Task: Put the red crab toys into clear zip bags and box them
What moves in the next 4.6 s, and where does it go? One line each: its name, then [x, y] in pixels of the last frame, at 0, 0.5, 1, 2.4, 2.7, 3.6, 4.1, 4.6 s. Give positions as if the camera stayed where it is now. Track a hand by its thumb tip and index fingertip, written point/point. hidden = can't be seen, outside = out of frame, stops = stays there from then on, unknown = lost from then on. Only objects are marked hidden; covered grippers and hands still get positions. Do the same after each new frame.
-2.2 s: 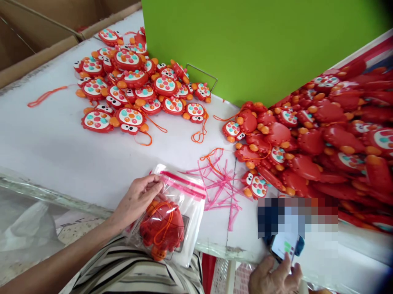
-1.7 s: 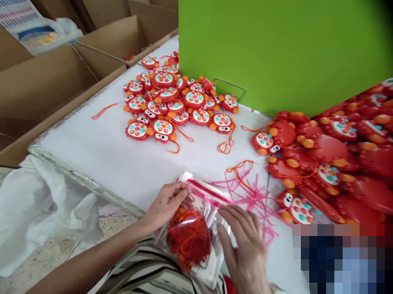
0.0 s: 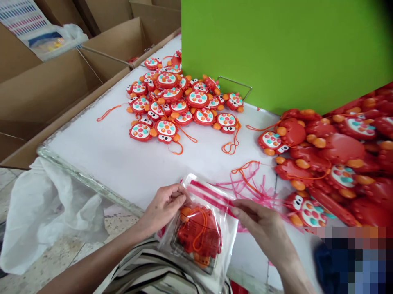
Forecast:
red crab toy: [200, 234] [201, 233] [17, 59] hidden hidden hidden hidden hidden
clear plastic bag: [198, 231] [198, 233] [9, 53] hidden hidden hidden hidden hidden
red crab toy: [166, 129] [166, 129] [166, 129] [244, 207] [239, 211] [216, 212] [196, 250] [195, 249]
clear plastic bag: hidden hidden [199, 233] [199, 233] [201, 235] [192, 237] [193, 242] [190, 241]
left hand: [188, 196]/[191, 201] [179, 195]/[182, 205] [59, 132]/[57, 117] [196, 213]/[205, 198] [203, 211]/[209, 213] [190, 197]/[191, 205] [191, 193]/[190, 203] [192, 202]/[196, 213]
right hand: [234, 209]/[232, 206] [232, 213]/[228, 219] [195, 159]/[193, 146] [253, 205]/[247, 195] [253, 218]/[241, 209] [231, 220]/[229, 197] [212, 224]/[207, 233] [194, 199]/[188, 197]

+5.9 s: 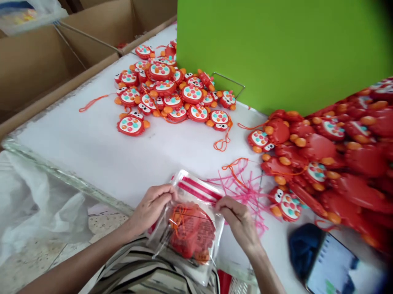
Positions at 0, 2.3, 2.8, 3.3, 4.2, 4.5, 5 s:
red crab toy: [192, 231] [191, 229] [192, 231] [198, 235] [163, 228] outside hidden
clear plastic bag: [188, 233] [191, 231] [192, 233] [196, 236] [165, 223] outside hidden
smartphone: [332, 268] hidden outside outside hidden hidden hidden
left hand: [171, 193]/[174, 203] [182, 197]/[173, 200] [184, 197]/[174, 198] [192, 202]/[187, 199] [144, 181]/[144, 193] outside [208, 209]/[204, 208]

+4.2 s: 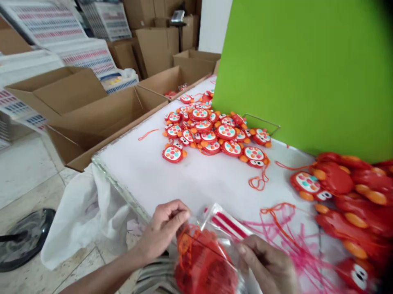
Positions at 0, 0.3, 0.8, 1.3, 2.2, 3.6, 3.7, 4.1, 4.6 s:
red crab toy: [204, 264] [119, 123] hidden hidden hidden hidden hidden hidden hidden
clear plastic bag: [207, 258] [115, 119] hidden hidden hidden hidden hidden hidden hidden
red crab toy: [173, 154] [173, 154] [177, 155] [264, 236] [249, 257] outside outside [229, 293] [228, 293]
clear plastic bag: hidden [215, 246] [215, 246] [215, 246] [231, 284] [223, 292] [226, 291] [225, 285] [225, 289]
left hand: [188, 208]/[186, 220] [99, 132]/[102, 127] [245, 260]/[238, 257] [233, 263]/[238, 266] [228, 260]/[230, 268] [224, 245]/[226, 260] [222, 245]/[228, 256] [218, 232]/[215, 240] [216, 234]/[215, 240]

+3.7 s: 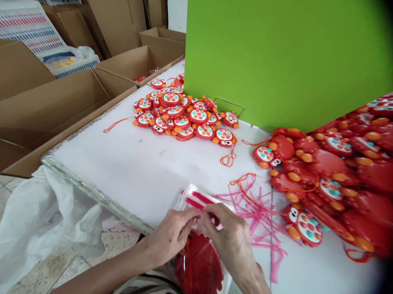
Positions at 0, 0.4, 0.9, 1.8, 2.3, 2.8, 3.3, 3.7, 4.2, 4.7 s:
red crab toy: [199, 263] [201, 257] [202, 257] [70, 82] hidden hidden hidden hidden hidden hidden
clear plastic bag: [199, 256] [199, 251] [199, 254] [75, 85] hidden hidden hidden hidden hidden hidden
red crab toy: [224, 136] [224, 136] [224, 136] [224, 136] [234, 138] [240, 187] [229, 219] [228, 204] [217, 214] [212, 244]
clear plastic bag: hidden hidden hidden [204, 225] [204, 225] [204, 225] [216, 250] [234, 255] [213, 251] [217, 247]
left hand: [195, 219]/[201, 227] [191, 209]/[190, 216] [190, 211]/[190, 217] [177, 208]/[183, 196] [211, 231]/[205, 231] [198, 228]/[205, 204] [207, 223]/[212, 226] [210, 229]/[211, 236] [193, 203]/[192, 204] [203, 204]/[201, 208]
right hand: [210, 213]/[205, 216] [300, 251]/[305, 260] [222, 226]/[227, 233] [228, 150]/[229, 134] [232, 128]/[232, 129] [241, 187]/[240, 181] [246, 216]/[235, 206] [236, 216]/[234, 201] [232, 224]/[225, 204] [211, 227]/[210, 218]

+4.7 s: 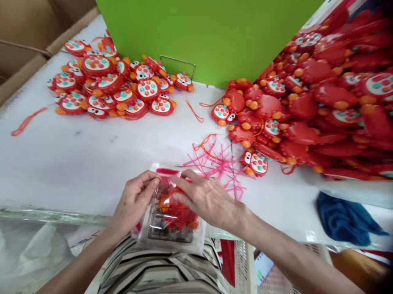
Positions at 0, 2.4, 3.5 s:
red crab toy: [179, 209] hidden outside
clear plastic bag: [172, 214] hidden outside
right hand: [173, 196]/[175, 188] [226, 147]/[227, 135] unknown

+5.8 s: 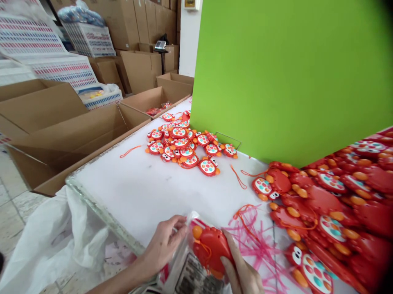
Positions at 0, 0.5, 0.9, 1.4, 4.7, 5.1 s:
red crab toy: [213, 247] [205, 283] [206, 287] [206, 286] hidden hidden
clear plastic bag: [193, 265] [203, 273] [203, 280] [208, 276] hidden hidden
red crab toy: [208, 167] [208, 167] [208, 167] [208, 167] hidden [218, 249]
clear plastic bag: hidden hidden hidden hidden [201, 259] [205, 275]
left hand: [188, 228]/[191, 229] [200, 229]/[198, 241] [202, 234]/[204, 244] [199, 240]/[200, 242] [209, 254]/[212, 259] [199, 253]/[205, 258]
right hand: [221, 263]/[224, 231] [217, 263]/[210, 264] [206, 245]/[204, 244] [222, 236]/[219, 237] unknown

